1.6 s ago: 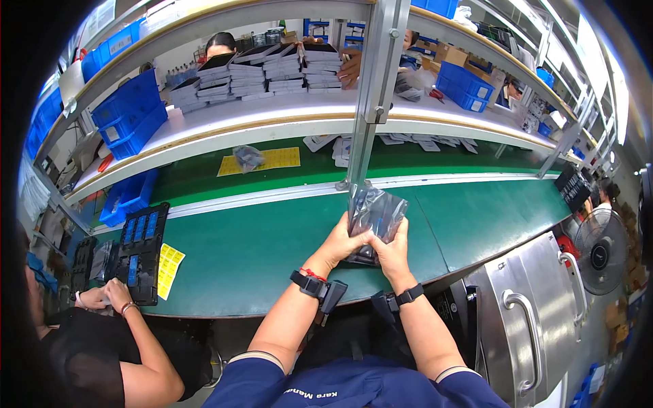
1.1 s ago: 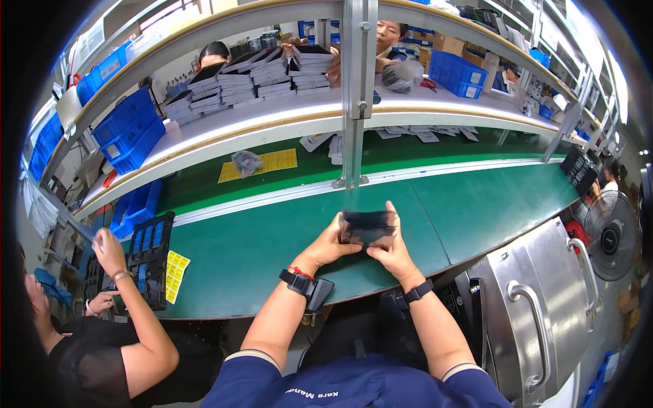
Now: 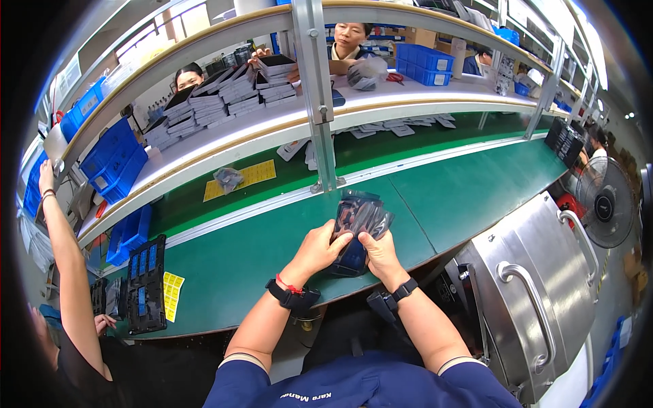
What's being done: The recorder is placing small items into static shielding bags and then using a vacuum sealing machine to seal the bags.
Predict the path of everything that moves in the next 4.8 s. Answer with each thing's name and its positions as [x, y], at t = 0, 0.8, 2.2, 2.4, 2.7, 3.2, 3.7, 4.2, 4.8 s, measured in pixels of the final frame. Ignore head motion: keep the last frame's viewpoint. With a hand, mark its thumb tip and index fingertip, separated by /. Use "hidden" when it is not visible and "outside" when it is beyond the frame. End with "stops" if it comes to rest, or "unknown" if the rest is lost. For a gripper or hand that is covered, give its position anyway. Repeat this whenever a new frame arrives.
stack of static shielding bags: [359, 231] [353, 240] [383, 224] [376, 228] [377, 236] [355, 247] [349, 232] [420, 296] [557, 385]
left hand: [352, 233]/[336, 232] [340, 265]/[342, 258] [389, 260]/[397, 240] [383, 261]/[391, 243] [374, 261]/[390, 242] [345, 272]/[367, 268] [339, 265]/[364, 259] [408, 334]/[424, 307] outside/[554, 396]
right hand: [361, 233]/[362, 214] [348, 267]/[360, 228] [379, 242]/[393, 212] [374, 245]/[388, 215] [417, 289]/[430, 257] [421, 381]/[416, 381] [429, 371]/[425, 372] outside [548, 406]/[554, 403]

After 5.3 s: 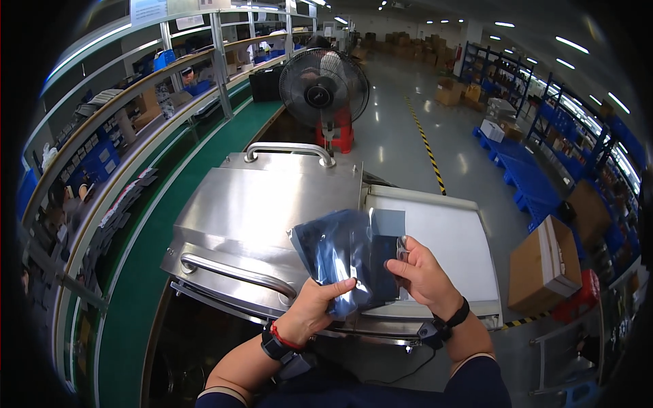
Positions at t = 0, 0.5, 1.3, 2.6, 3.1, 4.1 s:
stack of static shielding bags: [337, 260] [325, 268] [306, 280] [275, 285] stops
single static shielding bag: [387, 250] [396, 202] [400, 183] [386, 204] [378, 200] [420, 188]
right hand: [390, 264]/[384, 245] [403, 204]/[402, 195] [402, 184]/[406, 182] [396, 205]/[398, 204] [375, 198]/[387, 195] [432, 179]/[434, 180]

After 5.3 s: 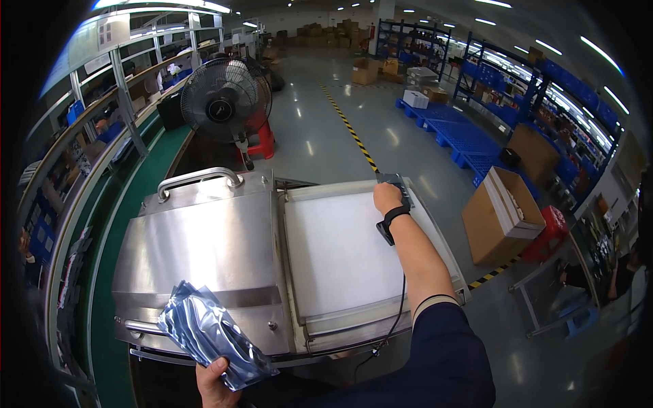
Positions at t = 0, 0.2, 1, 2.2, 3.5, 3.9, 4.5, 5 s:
stack of static shielding bags: [212, 335] [212, 335] [212, 332] [232, 292] [214, 318] [220, 317] [219, 314] [212, 323]
single static shielding bag: hidden hidden hidden [291, 277] [377, 196] [374, 190] [384, 190] [379, 193]
left hand: [221, 362]/[221, 333] [220, 363]/[220, 333] [228, 360]/[225, 330] [273, 309]/[265, 293] [232, 338]/[230, 319] [239, 338]/[236, 318] [243, 330]/[241, 313] [229, 344]/[226, 325]
right hand: [379, 194]/[380, 195] [381, 196]/[380, 198] [378, 198]/[378, 200] [292, 285]/[286, 258] [378, 199]/[384, 180] [358, 199]/[363, 196] [373, 195]/[375, 194] [360, 193]/[360, 193]

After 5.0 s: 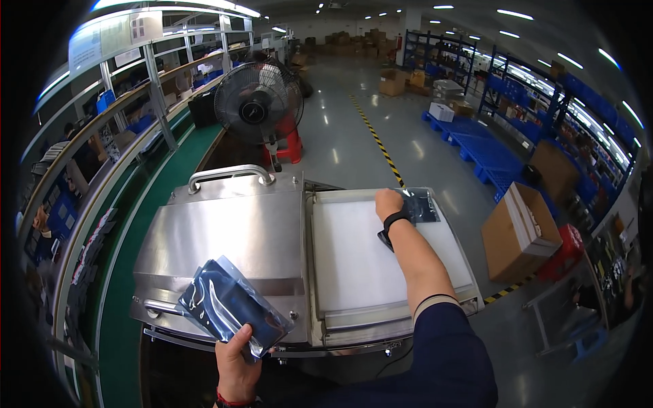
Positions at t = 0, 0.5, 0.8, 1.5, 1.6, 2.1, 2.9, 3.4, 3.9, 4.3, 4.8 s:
stack of static shielding bags: [233, 307] [237, 304] [234, 305] [239, 307] [233, 310] [245, 302] [252, 286] [246, 292] [250, 294] [232, 305] [233, 308]
single static shielding bag: [401, 201] [411, 192] [407, 197] [404, 198] [398, 198] [403, 194] [400, 203] stops
single static shielding bag: hidden hidden hidden hidden hidden hidden hidden [276, 285] [348, 221] [382, 197] [380, 202]
left hand: [247, 327]/[245, 310] [250, 325]/[251, 307] [249, 326]/[250, 309] [253, 326]/[254, 310] [249, 327]/[252, 312] [268, 321]/[264, 303] [257, 298]/[286, 285] [257, 305]/[280, 284] [270, 305]/[275, 288] [244, 320]/[251, 298] [245, 321]/[251, 301]
right hand: [383, 199]/[383, 200] [422, 186]/[422, 186] [394, 200]/[394, 202] [387, 201]/[387, 203] [382, 200]/[383, 202] [391, 198]/[392, 200] [300, 337]/[286, 298] [316, 326]/[294, 311] [378, 225]/[372, 224] [379, 202]/[378, 197] [380, 217]/[379, 214]

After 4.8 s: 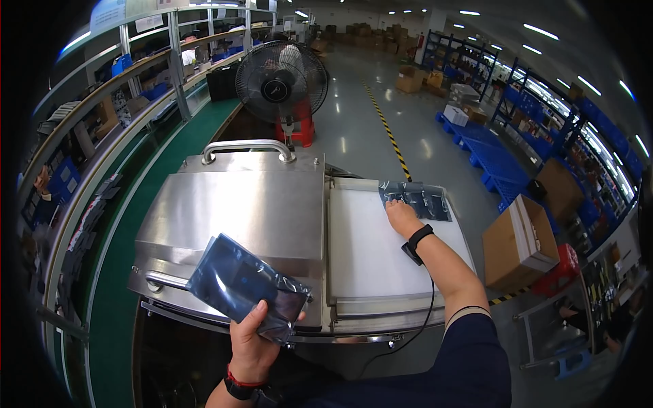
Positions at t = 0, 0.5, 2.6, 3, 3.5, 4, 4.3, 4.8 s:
stack of static shielding bags: [248, 288] [255, 279] [227, 278] [228, 279] [233, 278] [246, 271] [244, 276] [221, 281]
single static shielding bag: hidden hidden [393, 188] [371, 196] stops
single static shielding bag: hidden hidden hidden hidden hidden hidden [290, 277] [389, 179]
left hand: [262, 303]/[266, 282] [280, 292]/[286, 276] [233, 291]/[248, 274] [235, 300]/[249, 276] [252, 293]/[265, 274] [272, 292]/[288, 279] [237, 294]/[278, 268] [229, 291]/[245, 276]
right hand: [392, 211]/[391, 208] [381, 210]/[380, 185] [386, 190]/[384, 189] [368, 215]/[367, 214] [361, 211]/[366, 199] [313, 316]/[287, 300] [318, 319]/[313, 308] [409, 185]/[408, 185]

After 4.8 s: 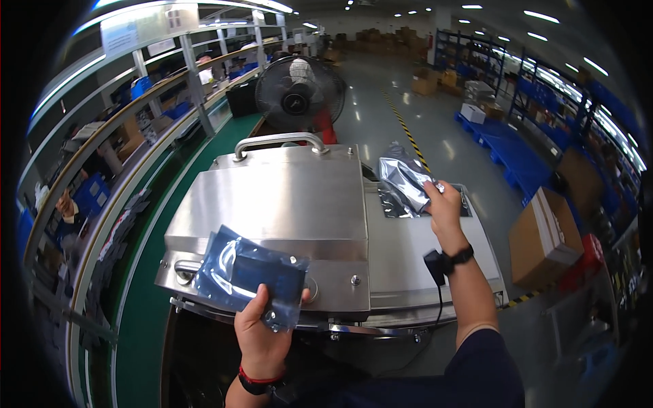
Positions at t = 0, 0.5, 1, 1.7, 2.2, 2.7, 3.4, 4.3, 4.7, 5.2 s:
stack of static shielding bags: [252, 277] [242, 279] [244, 280] [223, 295] [202, 308] [194, 317] [191, 327] [191, 315] stops
single static shielding bag: [405, 181] [368, 193] [368, 197] [369, 204] stops
left hand: [260, 286]/[274, 273] [244, 292]/[254, 275] [246, 293]/[254, 278] [227, 312]/[236, 297] [207, 324]/[215, 310] [202, 329]/[210, 316] [195, 338]/[200, 329] [197, 328]/[203, 319] stops
right hand: [424, 184]/[423, 185] [368, 210]/[368, 212] [361, 217]/[365, 217] [397, 183]/[405, 183] [391, 188]/[400, 188] [392, 191]/[402, 183] [397, 189]/[408, 181] [412, 215]/[433, 200] [436, 210]/[458, 203] [468, 214]/[471, 214]

